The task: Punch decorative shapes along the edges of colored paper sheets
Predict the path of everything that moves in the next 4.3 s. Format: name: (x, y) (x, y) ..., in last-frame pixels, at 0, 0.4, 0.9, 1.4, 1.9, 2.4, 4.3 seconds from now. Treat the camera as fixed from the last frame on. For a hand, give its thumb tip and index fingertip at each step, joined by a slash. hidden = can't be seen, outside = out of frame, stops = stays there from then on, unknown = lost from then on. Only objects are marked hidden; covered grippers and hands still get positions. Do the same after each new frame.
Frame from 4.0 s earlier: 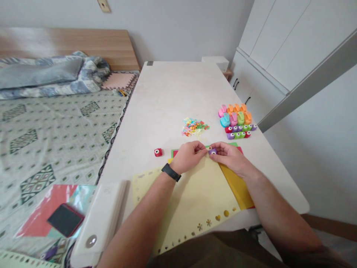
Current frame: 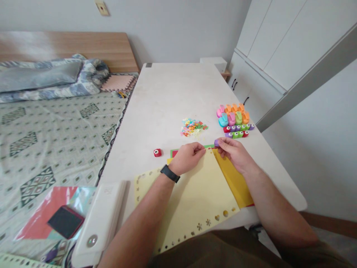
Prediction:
small purple craft punch: (217, 143) (221, 140) (222, 140) (223, 140) (225, 138) (217, 143) (257, 132)
golden yellow paper sheet: (233, 182) (233, 182) (233, 182) (233, 182) (233, 182) (230, 174) (233, 181)
left hand: (205, 151)/(205, 154) (206, 151)/(205, 155) (206, 152)/(205, 155) (205, 152)/(204, 155) (209, 162)/(201, 160) (208, 171)/(203, 166) (207, 164)/(201, 165)
right hand: (218, 142)/(217, 144) (225, 134)/(218, 142) (227, 132)/(217, 142) (228, 132)/(218, 143) (229, 131)/(221, 140) (221, 138)/(213, 142) (259, 126)/(257, 132)

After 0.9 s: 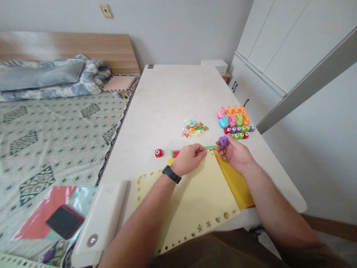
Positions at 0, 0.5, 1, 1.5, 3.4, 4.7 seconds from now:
small purple craft punch: (223, 141) (224, 141) (226, 139) (218, 144) (258, 134) (256, 135)
left hand: (207, 153)/(206, 155) (207, 152)/(205, 156) (210, 163)/(203, 161) (209, 171)/(204, 167) (208, 164)/(202, 166) (209, 165)/(204, 165)
right hand: (228, 133)/(218, 143) (229, 133)/(219, 144) (230, 132)/(222, 141) (223, 139)/(215, 143) (259, 127)/(257, 134) (258, 130)/(255, 136)

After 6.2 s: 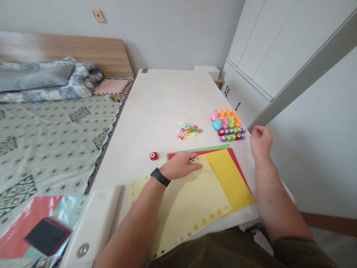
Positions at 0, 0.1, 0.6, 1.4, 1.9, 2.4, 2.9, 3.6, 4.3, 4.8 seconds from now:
small red craft punch: (153, 156) (153, 156) (153, 156) (187, 132) (208, 150) (209, 155) (207, 159) stops
left hand: (203, 166)/(200, 166) (203, 166)/(198, 167) (201, 167)/(201, 155) (201, 165)/(203, 161) (200, 161)/(199, 162) (200, 159)/(194, 164) stops
right hand: (255, 130)/(255, 127) (254, 128)/(254, 125) (161, 153)/(160, 146) (187, 133)/(191, 132) (209, 154)/(207, 147) (208, 161)/(208, 153) (206, 166)/(206, 156) (205, 163)/(204, 155) stops

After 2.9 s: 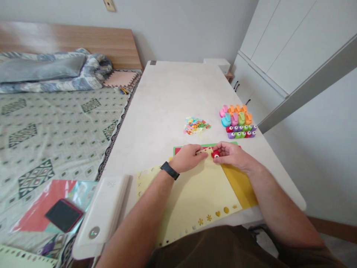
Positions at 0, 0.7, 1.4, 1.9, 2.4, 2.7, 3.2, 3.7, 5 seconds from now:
small red craft punch: (215, 155) (214, 153) (214, 153) (214, 153) (214, 153) (213, 154) (213, 155) (213, 155) (218, 148)
left hand: (208, 153)/(201, 159) (208, 152)/(201, 158) (207, 152)/(203, 158) (207, 152)/(203, 158) (207, 152)/(203, 158) (216, 160)/(207, 157) (216, 161)/(208, 160) (215, 162)/(207, 161) (207, 152)/(202, 158)
right hand: (214, 162)/(214, 152) (213, 159)/(211, 151) (212, 158)/(211, 153) (212, 157)/(211, 153) (210, 158)/(210, 153) (210, 159)/(210, 153) (209, 160)/(209, 154) (208, 161)/(208, 155) (219, 148)/(216, 147)

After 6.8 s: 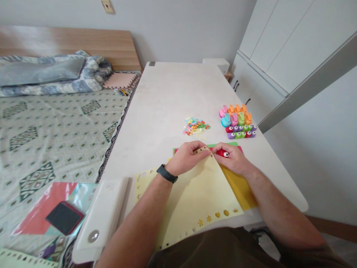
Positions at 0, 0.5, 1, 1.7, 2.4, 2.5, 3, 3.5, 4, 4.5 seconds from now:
small red craft punch: (223, 153) (223, 152) (211, 136) (231, 133) (263, 134) stops
right hand: (213, 156)/(213, 155) (213, 155)/(212, 155) (207, 137)/(204, 136) (228, 138)/(228, 130) (259, 138)/(259, 131) (259, 138)/(256, 131) (259, 138)/(261, 128) (260, 137)/(263, 127) (249, 134)/(251, 125) (223, 150)/(221, 141)

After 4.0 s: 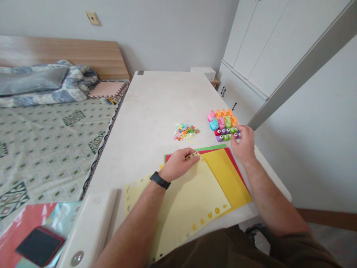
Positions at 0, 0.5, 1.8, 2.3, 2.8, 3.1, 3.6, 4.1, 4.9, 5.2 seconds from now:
pale yellow sheet with punched edges: (178, 201) (178, 201) (185, 182) (189, 177) (183, 167) (174, 178) (179, 179) (182, 177) (189, 183) (193, 190)
golden yellow paper sheet: (224, 177) (224, 177) (226, 191) (226, 186) (227, 186) (215, 184) (217, 182) (221, 183) (225, 176) (225, 176)
left hand: (200, 157)/(196, 161) (200, 157)/(197, 159) (169, 139)/(167, 145) (169, 144)/(167, 148) (156, 141)/(159, 141) (157, 142)/(163, 141) (158, 144)/(165, 142) (161, 145)/(166, 143) (171, 152)/(168, 155) (171, 160)/(165, 163)
right hand: (235, 136)/(235, 127) (211, 152)/(209, 144) (230, 141)/(213, 151) (214, 147)/(213, 152) (213, 161)/(211, 161) (212, 163)/(209, 163) (212, 163)/(208, 156) (211, 163)/(209, 154) (224, 148)/(221, 145) (229, 149)/(228, 146)

